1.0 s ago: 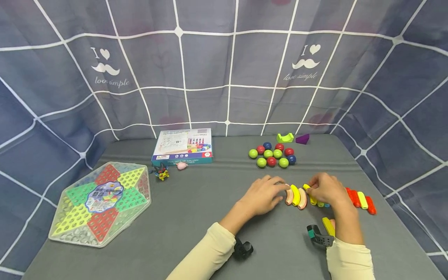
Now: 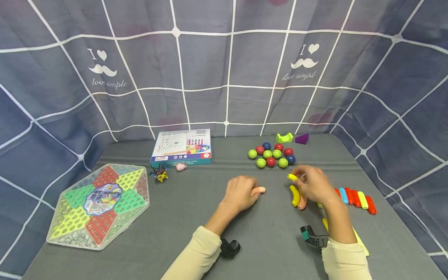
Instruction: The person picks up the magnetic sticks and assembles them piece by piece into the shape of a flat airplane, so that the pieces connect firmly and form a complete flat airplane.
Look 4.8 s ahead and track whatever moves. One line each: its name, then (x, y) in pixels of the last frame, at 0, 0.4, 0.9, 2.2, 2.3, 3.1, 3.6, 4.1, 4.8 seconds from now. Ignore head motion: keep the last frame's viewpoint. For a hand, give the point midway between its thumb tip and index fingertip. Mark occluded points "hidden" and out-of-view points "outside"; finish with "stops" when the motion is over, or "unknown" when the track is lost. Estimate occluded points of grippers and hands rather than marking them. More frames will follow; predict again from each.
pink curved magnetic stick: (258, 190) (232, 193) (231, 195) (221, 211) (221, 211) (220, 212) (220, 212) (220, 212) (216, 215)
yellow curved magnetic stick: (293, 178) (252, 188) (244, 191) (223, 188) (223, 189) (223, 189) stops
short pale yellow magnetic stick: (320, 205) (320, 205) (320, 205) (320, 205) (320, 205) (287, 186) (241, 190) (236, 188) (230, 188)
left hand: (258, 193) (229, 196) (229, 199) (222, 191) stops
right hand: (293, 180) (250, 191) (241, 193) (294, 176) (304, 184) (287, 191) (240, 193) (237, 191) (261, 165)

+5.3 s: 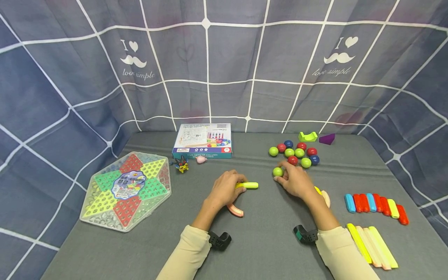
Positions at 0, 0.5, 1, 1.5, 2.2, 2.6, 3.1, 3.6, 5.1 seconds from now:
green magnetic ball: (278, 172) (264, 187) (263, 187) (263, 187) (263, 187) (262, 188) (262, 189) (258, 190) (258, 190)
short blue magnetic stick: (350, 203) (350, 203) (350, 203) (350, 206) (315, 181) (277, 174) (262, 175) (257, 177) (258, 177)
left hand: (245, 188) (246, 188) (244, 188) (245, 188) (245, 189) (245, 189) (245, 190) (253, 193) (255, 194)
right hand: (274, 175) (261, 190) (280, 183) (347, 198) (316, 182) (275, 169) (261, 171) (256, 173) (361, 208)

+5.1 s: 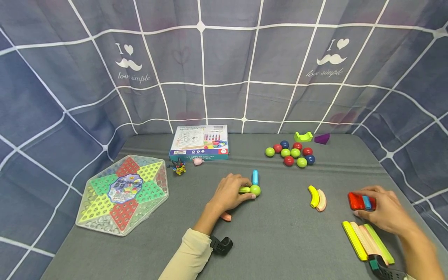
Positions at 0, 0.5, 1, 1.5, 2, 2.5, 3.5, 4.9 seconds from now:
short red magnetic stick: (353, 201) (345, 197) (278, 195) (268, 199) (269, 191) (267, 191) (268, 192) (266, 188)
short red magnetic stick: (360, 202) (360, 202) (360, 202) (360, 202) (360, 202) (360, 202) (358, 200) (263, 214)
left hand: (253, 194) (252, 194) (253, 193) (252, 193) (253, 194) (252, 193) (252, 194) (246, 188)
right hand: (356, 206) (344, 199) (277, 199) (264, 202) (269, 195) (277, 190) (361, 205) (262, 218)

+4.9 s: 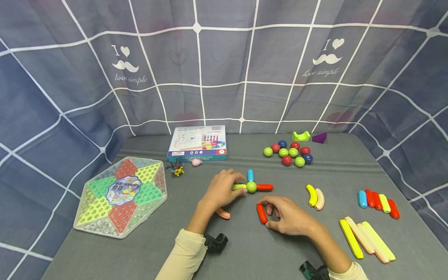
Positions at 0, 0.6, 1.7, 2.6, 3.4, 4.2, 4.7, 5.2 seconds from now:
short red magnetic stick: (262, 213) (256, 214) (243, 215) (239, 215) stops
red magnetic ball: (286, 160) (286, 160) (286, 160) (287, 163) (256, 212) (251, 217) stops
short blue magnetic stick: (363, 199) (363, 199) (363, 199) (363, 199) (363, 199) (363, 199) (361, 199) (333, 194)
left hand: (245, 187) (227, 220) (232, 219) (235, 218) (235, 216) (242, 219) stops
right hand: (261, 218) (254, 217) (243, 221) (284, 163) (252, 218) (289, 197) (362, 200) (333, 196)

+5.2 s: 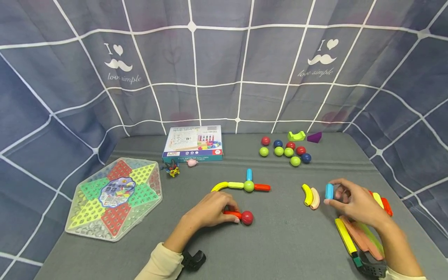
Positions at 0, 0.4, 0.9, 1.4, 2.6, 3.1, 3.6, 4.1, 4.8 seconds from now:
short blue magnetic stick: (329, 193) (284, 210) (263, 219) stops
green magnetic ball: (295, 161) (295, 161) (295, 161) (295, 161) (293, 163) (285, 182) (280, 218) stops
left hand: (237, 220) (237, 220) (238, 219) (246, 219) stops
right hand: (329, 195) (282, 213) (260, 225) (258, 222) (292, 166) (283, 184) (278, 221) (278, 220) (343, 193)

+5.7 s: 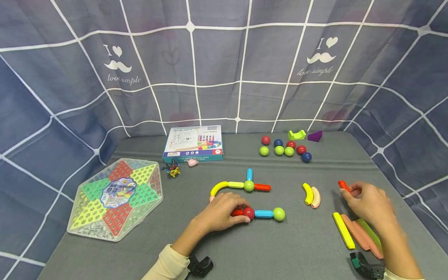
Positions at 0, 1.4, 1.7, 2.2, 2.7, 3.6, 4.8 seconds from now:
pink curved magnetic stick: (211, 199) (211, 199) (211, 199) (211, 199) (211, 199) (221, 204) hidden
yellow curved magnetic stick: (218, 187) (218, 187) (218, 187) (218, 187) (218, 187) (220, 184) (220, 170)
short pale yellow magnetic stick: (236, 185) (236, 185) (236, 185) (236, 185) (236, 185) (237, 182) (236, 170)
green magnetic ball: (249, 186) (249, 186) (249, 186) (249, 186) (249, 186) (250, 183) (249, 172)
short blue magnetic stick: (250, 174) (250, 174) (250, 174) (250, 174) (250, 174) (250, 172) (249, 162)
short red magnetic stick: (262, 187) (262, 187) (262, 187) (262, 187) (262, 187) (264, 185) (261, 173)
short red magnetic stick: (237, 212) (237, 212) (237, 212) (237, 212) (234, 213) (237, 208) (233, 196)
red magnetic ball: (249, 213) (248, 212) (248, 212) (248, 214) (248, 214) (251, 208) (247, 198)
short blue magnetic stick: (264, 214) (260, 212) (260, 212) (260, 212) (260, 212) (266, 206) (260, 199)
green magnetic ball: (279, 214) (279, 213) (279, 213) (279, 214) (279, 215) (280, 205) (275, 199)
short red magnetic stick: (345, 187) (249, 229) (248, 229) (248, 232) (247, 231) (253, 224) (245, 213)
left hand: (248, 217) (248, 215) (248, 215) (248, 216) (230, 192) (215, 188) (225, 189)
right hand: (345, 194) (249, 235) (248, 236) (253, 231) (274, 201) (273, 206) (269, 202)

